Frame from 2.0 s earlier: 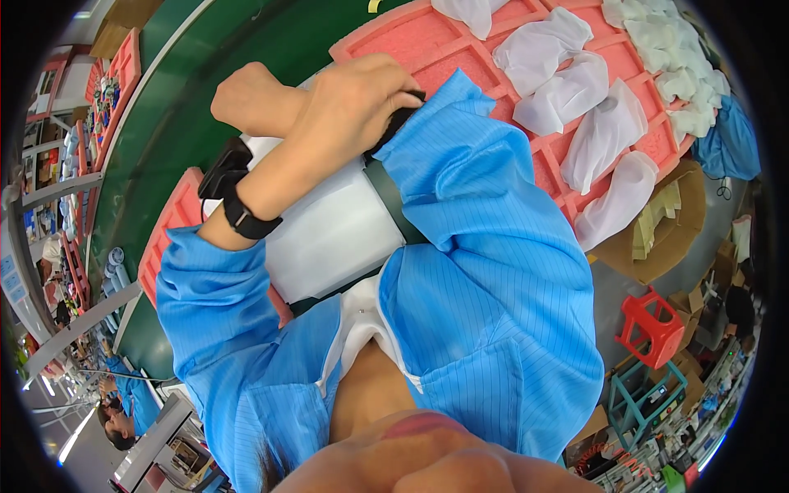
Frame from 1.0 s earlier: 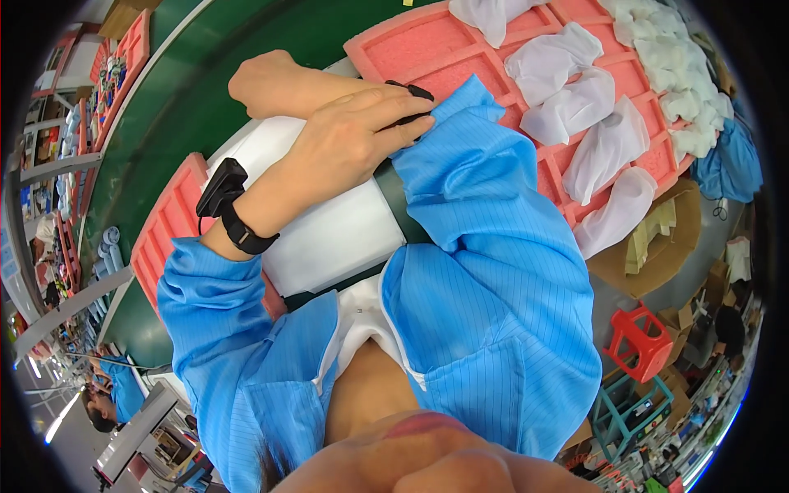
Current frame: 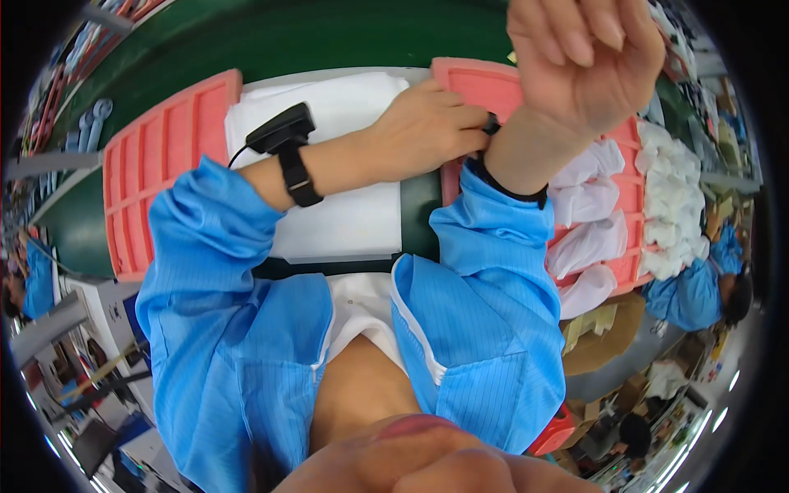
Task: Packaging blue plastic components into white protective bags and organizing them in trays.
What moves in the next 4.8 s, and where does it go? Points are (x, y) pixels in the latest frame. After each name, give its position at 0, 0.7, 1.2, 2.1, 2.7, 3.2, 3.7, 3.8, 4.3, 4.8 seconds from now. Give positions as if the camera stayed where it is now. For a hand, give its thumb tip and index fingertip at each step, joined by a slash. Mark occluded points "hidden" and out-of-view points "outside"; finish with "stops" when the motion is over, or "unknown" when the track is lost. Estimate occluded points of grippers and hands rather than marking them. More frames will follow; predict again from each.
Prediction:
light blue handheld fan: hidden (96, 121) (96, 121) (96, 121) (157, 39) (274, 11) (269, 26) outside outside outside
white protective bag: hidden hidden hidden hidden hidden hidden hidden hidden (344, 117) (302, 60)
left hand: (460, 148)/(473, 144) (301, 92)/(293, 92) (358, 123)/(342, 107) (133, 64)/(118, 66) (173, 59)/(160, 55) (293, 25)/(286, 0) (282, 22)/(257, 3) (313, 47)/(295, 25) (387, 121)/(378, 111) (291, 26)/(294, 30)

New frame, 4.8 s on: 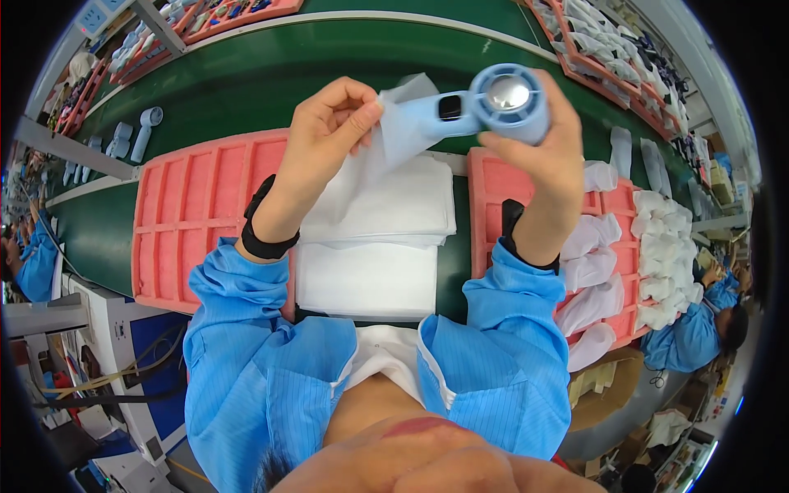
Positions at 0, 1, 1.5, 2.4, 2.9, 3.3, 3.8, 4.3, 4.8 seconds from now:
light blue handheld fan: (475, 108) (369, 117) (383, 76) (388, 74) (391, 71) (400, 75) (395, 90) (514, 87) (514, 87)
light blue handheld fan: (145, 131) (145, 131) (145, 131) (145, 131) (145, 131) (145, 131) (145, 131) (208, 98) (438, 90)
white protective bag: (382, 142) (363, 110) (389, 77) (381, 75) (386, 72) (391, 77) (396, 89) (514, 87) (514, 87)
left hand: (378, 109)/(377, 111) (392, 125)/(387, 66) (383, 117)/(352, 71) (358, 87)/(339, 84) (351, 68)/(343, 68) (357, 76)/(345, 67) (267, 89)/(257, 92) (221, 116)/(208, 113) (386, 109)/(389, 76)
right hand: (489, 136)/(500, 79) (380, 150)/(405, 79) (433, 109)/(439, 80) (408, 125)/(422, 94) (402, 127)/(418, 95) (420, 120)/(433, 78) (429, 123)/(433, 102) (447, 107)/(450, 78) (426, 124)/(445, 66)

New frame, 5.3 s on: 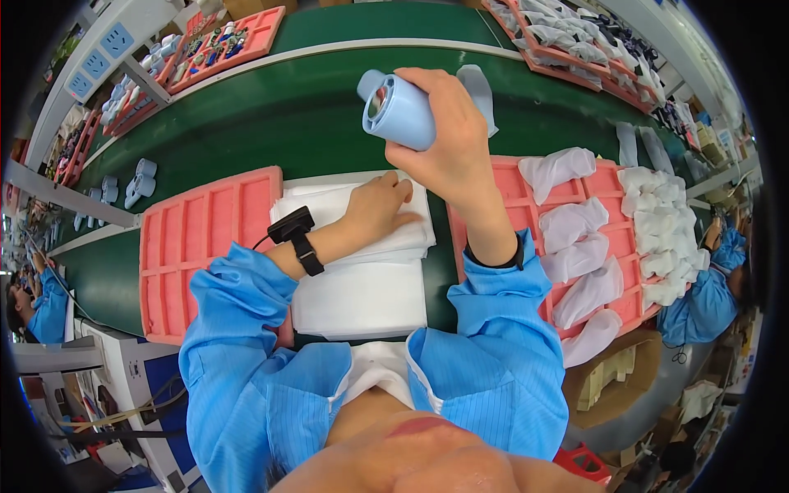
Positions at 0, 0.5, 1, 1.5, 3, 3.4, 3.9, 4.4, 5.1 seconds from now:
light blue handheld fan: (392, 106) (462, 132) (295, 156) (341, 126) (440, 92) (486, 102) stops
light blue handheld fan: hidden hidden (133, 197) (133, 197) (160, 174) (214, 160) (379, 109) (418, 80) (389, 114)
white protective bag: hidden (363, 191) (281, 146) (358, 123) (442, 92) (486, 102) stops
white protective bag: hidden hidden hidden hidden hidden hidden hidden (384, 215) (314, 169)
left hand: (409, 213)/(407, 195) (375, 165)/(374, 168) (299, 131)/(307, 128) (357, 167)/(350, 135) (183, 157)/(154, 160) (222, 170)/(210, 151) (383, 147)/(359, 113) (397, 202)/(394, 195) (314, 129)/(316, 132)
right hand: (398, 130)/(403, 77) (497, 156)/(499, 86) (359, 170)/(336, 113) (361, 148)/(379, 81) (446, 120)/(448, 96) (395, 130)/(398, 102) (382, 127)/(401, 88) (433, 94)/(445, 70) (419, 149)/(430, 80)

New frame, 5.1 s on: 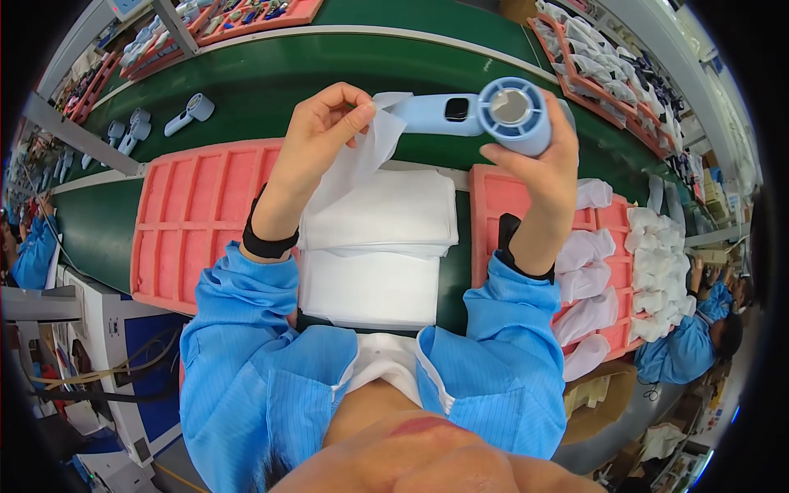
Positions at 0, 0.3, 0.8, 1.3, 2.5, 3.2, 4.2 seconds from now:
light blue handheld fan: (475, 115) (488, 111) (432, 132) (507, 120) (407, 124) (375, 115) (425, 98)
white protective bag: (364, 148) (368, 159) (355, 132) (369, 124) (385, 89) (378, 107) (426, 98)
left hand: (374, 107)/(373, 110) (374, 110)/(373, 113) (347, 91)/(355, 97) (346, 87)/(353, 86) (395, 133)/(394, 121) (395, 143)/(389, 91) (335, 66)/(317, 60)
right hand: (477, 153)/(500, 90) (491, 154)/(530, 91) (443, 171)/(458, 106) (504, 159)/(547, 105) (419, 143)/(412, 87) (387, 162)/(398, 103) (435, 138)/(440, 116)

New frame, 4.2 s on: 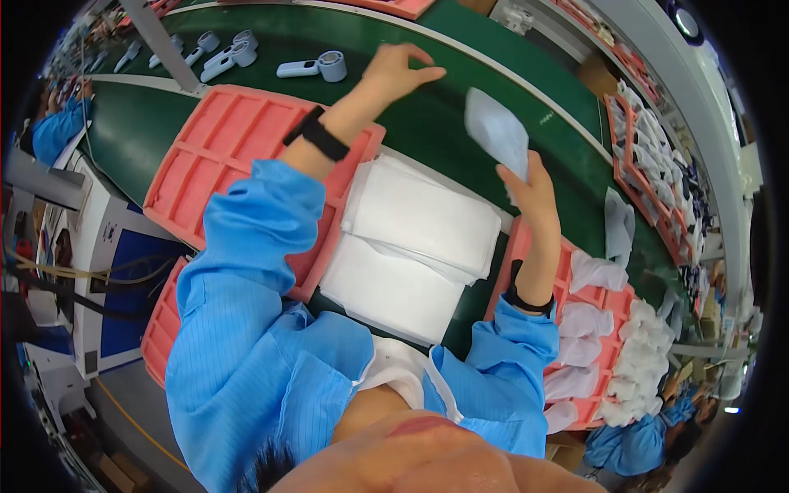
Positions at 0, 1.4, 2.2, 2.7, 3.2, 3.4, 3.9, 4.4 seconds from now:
light blue handheld fan: (498, 133) (598, 193) stops
light blue handheld fan: (314, 67) (587, 181) (544, 163) (544, 161) (546, 156) (534, 134) (489, 122) (604, 203)
white protective bag: (498, 133) (598, 193) stops
white protective bag: hidden (478, 240) (557, 141) (544, 158) (535, 149) (523, 132) (490, 122) (604, 203)
left hand: (433, 72)/(416, 59) (469, 219)/(459, 215) (459, 117)/(463, 107) (484, 190)/(508, 158) (482, 175)/(489, 108) (481, 156)/(473, 110) (434, 75)/(422, 64) (305, 76)/(285, 54)
right hand: (497, 173)/(506, 155) (541, 176)/(578, 148) (481, 171)/(514, 128) (490, 160)/(525, 123) (466, 183)/(486, 137) (492, 167)/(510, 136) (497, 171)/(505, 157) (518, 158)/(534, 135)

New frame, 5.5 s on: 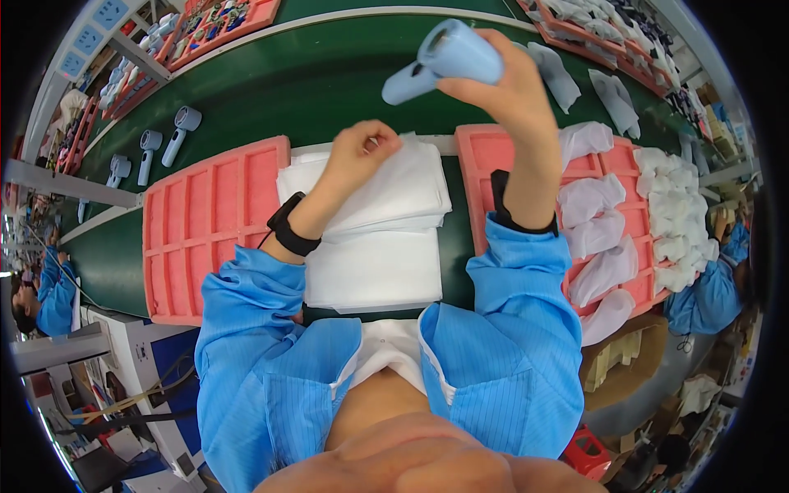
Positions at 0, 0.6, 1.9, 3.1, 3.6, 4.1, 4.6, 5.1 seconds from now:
light blue handheld fan: (441, 62) (337, 108) (355, 63) (495, 85) stops
light blue handheld fan: (181, 133) (181, 133) (181, 133) (383, 77) (402, 67) (435, 84) (440, 68) (382, 101)
white protective bag: (382, 173) (330, 99) (367, 63) (495, 85) stops
white protective bag: hidden hidden hidden hidden (396, 181) (364, 125) (349, 106) (335, 82)
left hand: (397, 147)/(392, 146) (317, 100)/(316, 89) (330, 101)/(314, 92) (348, 114)/(344, 86) (416, 169)/(402, 157) (353, 106)/(355, 107) (304, 87)/(315, 88) (345, 116)/(344, 107)
right hand: (443, 85)/(457, 40) (362, 136)/(352, 74) (375, 110)/(382, 87) (380, 91)/(393, 52) (402, 87)/(416, 39) (419, 109)/(430, 50) (412, 105)/(437, 38) (367, 119)/(352, 61)

